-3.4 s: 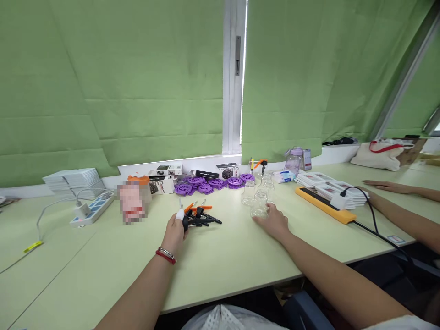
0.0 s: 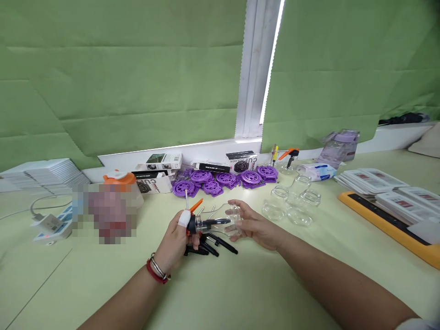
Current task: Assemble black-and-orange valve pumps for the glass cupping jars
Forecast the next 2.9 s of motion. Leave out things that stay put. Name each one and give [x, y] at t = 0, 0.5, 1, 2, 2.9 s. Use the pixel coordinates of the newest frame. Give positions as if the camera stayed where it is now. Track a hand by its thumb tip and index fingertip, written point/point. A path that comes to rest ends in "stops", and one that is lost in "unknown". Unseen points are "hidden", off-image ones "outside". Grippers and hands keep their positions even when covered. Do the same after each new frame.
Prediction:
right hand: [237, 220]/[231, 203] [239, 211]/[228, 208] [242, 209]/[228, 216] [242, 210]/[227, 218] [237, 230]/[228, 207]

